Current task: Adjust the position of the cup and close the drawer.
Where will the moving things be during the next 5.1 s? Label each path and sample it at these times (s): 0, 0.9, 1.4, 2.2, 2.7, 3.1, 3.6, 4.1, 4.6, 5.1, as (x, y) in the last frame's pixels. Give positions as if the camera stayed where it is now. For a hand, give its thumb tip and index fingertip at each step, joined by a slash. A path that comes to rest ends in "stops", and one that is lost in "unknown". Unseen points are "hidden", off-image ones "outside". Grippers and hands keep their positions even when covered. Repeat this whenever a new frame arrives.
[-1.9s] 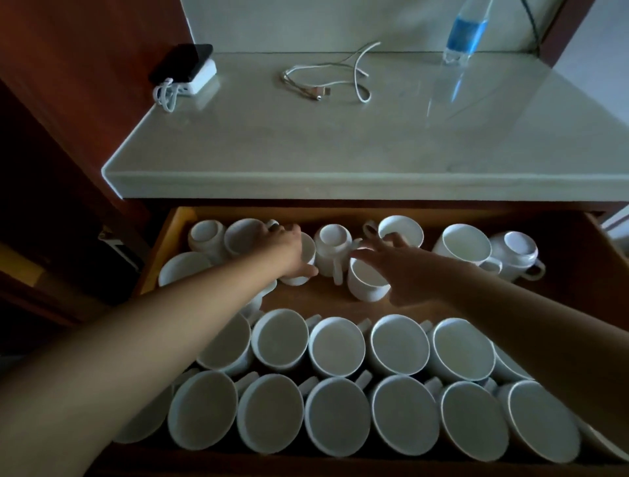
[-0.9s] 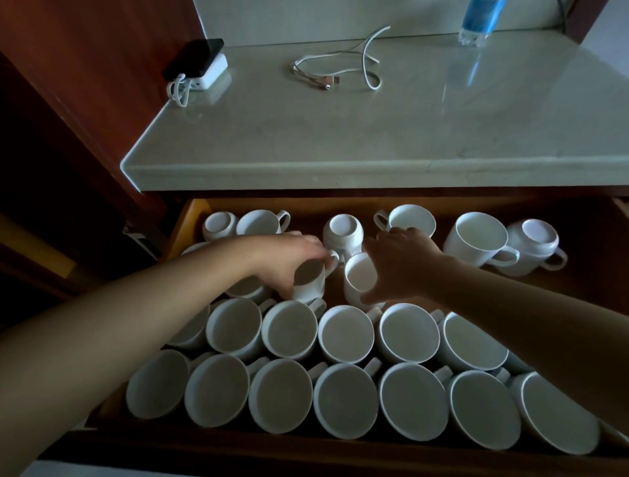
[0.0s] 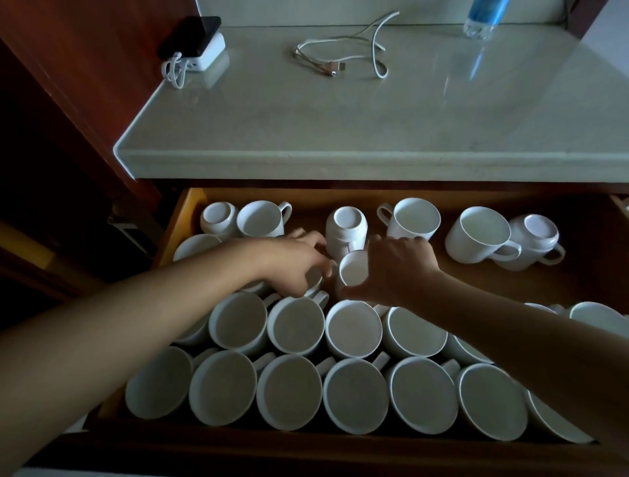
white mug: (306, 278) (303, 276) (303, 273) (304, 271) (304, 262) stops
white mug: (356, 274) (342, 274) (341, 274) (343, 275) (375, 278) stops
white mug: (414, 220) (414, 220) (414, 220) (414, 220) (414, 220) (426, 224) (418, 217) (431, 242) (419, 272) (409, 274)
white mug: (479, 235) (479, 235) (479, 235) (479, 235) (479, 235) (477, 233) (471, 231) (474, 251) (472, 273) (459, 276)
left hand: (297, 281)/(331, 277) (309, 276)/(310, 267) (320, 294)/(317, 257) (323, 289)/(326, 251) (372, 256)/(376, 226) (433, 244)/(424, 201) (441, 227)/(410, 200) (445, 247)/(442, 219) (411, 292)/(439, 242) (410, 304)/(423, 248)
right hand: (341, 287)/(375, 248) (323, 293)/(357, 245) (325, 291)/(355, 246) (327, 296)/(351, 250) (386, 277)/(403, 239) (473, 248)/(490, 210) (463, 238)/(488, 210) (469, 265)/(482, 227) (477, 299)/(460, 239) (469, 301)/(440, 248)

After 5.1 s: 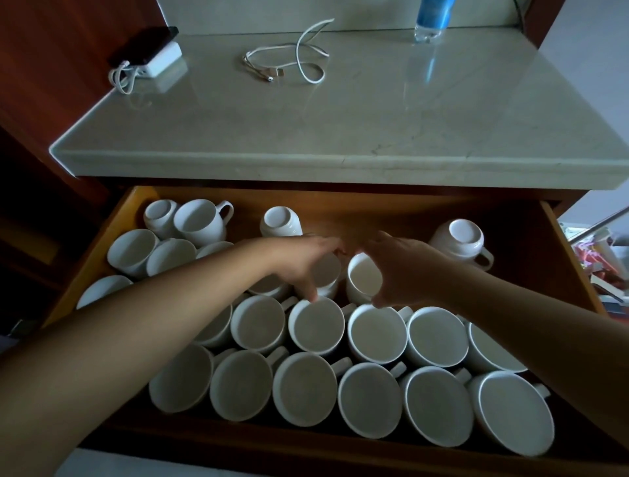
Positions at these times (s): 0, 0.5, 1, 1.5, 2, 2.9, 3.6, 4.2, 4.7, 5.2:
white mug: (280, 223) (280, 223) (280, 223) (280, 223) (280, 223) (285, 225) (314, 219) (365, 212) (412, 224) (434, 234)
white mug: (458, 241) (458, 241) (458, 241) (458, 241) (458, 241) (458, 241) (467, 234) (438, 246) (438, 251) (442, 267)
left hand: (317, 303)/(343, 249) (332, 296)/(346, 258) (332, 295)/(346, 250) (339, 291)/(342, 259) (338, 292)/(345, 252) (300, 234)/(290, 207) (311, 234)/(312, 200) (355, 247)/(376, 200) (425, 222)/(423, 224) (455, 219)/(468, 230)
right hand: (372, 302)/(353, 249) (365, 306)/(349, 249) (363, 275)/(349, 244) (390, 263)/(377, 269) (388, 265)/(376, 270) (354, 249)/(353, 241) (415, 242)/(424, 225) (447, 254)/(458, 218) (450, 264)/(462, 220) (453, 283)/(454, 234)

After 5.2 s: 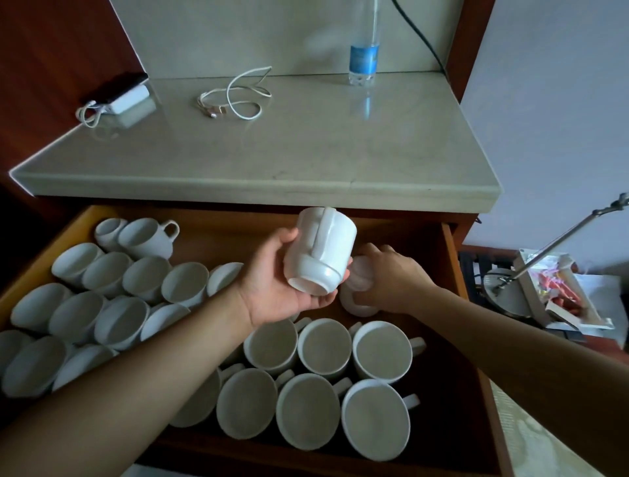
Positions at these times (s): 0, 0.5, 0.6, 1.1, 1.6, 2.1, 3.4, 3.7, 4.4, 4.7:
white mug: (320, 250) (325, 252) (323, 254) (304, 248) (298, 245) (310, 265) (332, 283) (329, 285) (329, 290) (332, 292)
white mug: (361, 285) (370, 280) (371, 277) (371, 259) (367, 252) (382, 275) (380, 294) (376, 297) stops
left hand: (309, 235)/(343, 246) (330, 246)/(336, 227) (329, 246)/(336, 230) (307, 244)/(313, 224) (302, 241)/(305, 223) (327, 273)/(307, 233) (347, 310)/(324, 258) (341, 309)/(322, 266) (353, 312)/(329, 268) (355, 318)/(346, 267)
right hand: (348, 297)/(358, 252) (365, 267)/(381, 241) (366, 260)/(381, 249) (379, 225)/(357, 256) (377, 227)/(353, 250) (378, 243)/(383, 277) (373, 262)/(391, 295) (366, 269)/(387, 294) (368, 273)/(380, 299) (367, 270)/(374, 295)

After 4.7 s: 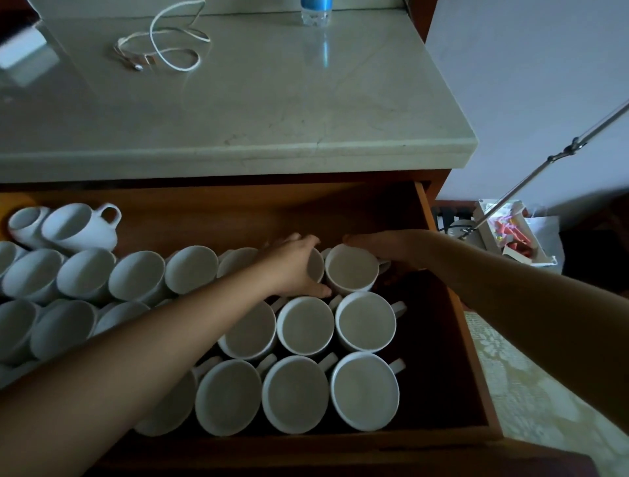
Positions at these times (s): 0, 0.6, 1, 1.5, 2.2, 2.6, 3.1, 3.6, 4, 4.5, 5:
white mug: (308, 268) (309, 268) (308, 269) (311, 266) (294, 259) stops
white mug: (352, 269) (351, 268) (350, 268) (349, 268) (319, 292) hidden hidden hidden hidden hidden hidden
white mug: (28, 225) (28, 225) (28, 225) (28, 225) (28, 225) (25, 221) (47, 227) (44, 227) (36, 229) (32, 227) (20, 219)
white mug: (79, 229) (79, 229) (79, 229) (79, 229) (79, 229) (79, 229) (70, 230) (72, 228) (69, 229) (69, 227) (64, 223)
left hand: (334, 291)/(319, 238) (332, 291)/(329, 244) (334, 287)/(330, 238) (340, 282)/(332, 232) (158, 240)/(165, 224) (1, 227)/(21, 202) (47, 248)/(58, 226) (35, 242)/(28, 211) (20, 248)/(20, 217) outside/(28, 202) outside/(6, 188)
right hand: (342, 239)/(351, 263) (346, 252)/(350, 256) (350, 254)/(354, 251) (350, 262)/(353, 248) (199, 259)/(200, 240) (66, 235)/(65, 203) (78, 249)/(55, 203) (58, 250)/(85, 204) (58, 248)/(89, 207) (65, 252)/(96, 205) (51, 243)/(97, 202)

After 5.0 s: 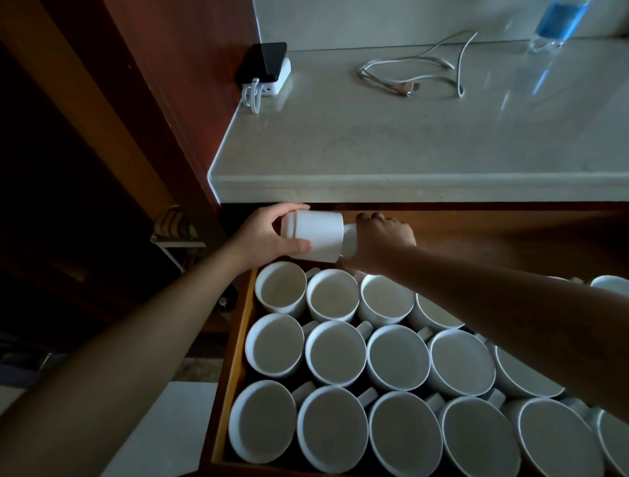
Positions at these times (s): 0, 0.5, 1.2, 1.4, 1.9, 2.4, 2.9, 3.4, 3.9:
white mug: (313, 236) (309, 231) (318, 239) (315, 239) (308, 241) (307, 244) (306, 247) (306, 242) (301, 245)
white mug: (351, 242) (346, 242) (346, 242) (346, 242) (352, 248) (348, 250) (344, 252) stops
left hand: (313, 245)/(309, 206) (307, 234)/(307, 209) (316, 265)/(329, 198) (320, 263)/(320, 203) (309, 265)/(305, 207) (302, 257)/(305, 215) (318, 253)/(317, 231) (321, 254)/(320, 227) (324, 245)/(321, 225)
right hand: (332, 261)/(359, 222) (318, 264)/(333, 215) (303, 264)/(333, 212) (317, 259)/(336, 206) (359, 247)/(371, 231) (364, 233)/(347, 231) (358, 235)/(344, 232) stops

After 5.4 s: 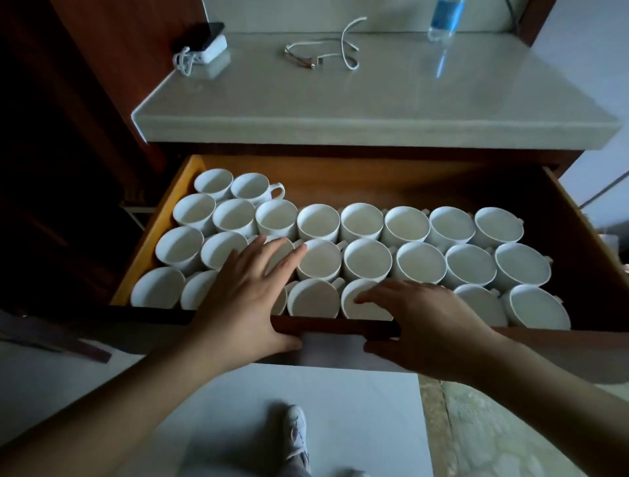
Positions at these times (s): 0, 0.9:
wooden drawer: (362, 258) (355, 211)
left hand: (303, 350)/(307, 244) (311, 221)/(307, 126)
right hand: (362, 346)/(351, 296) (353, 214)/(383, 129)

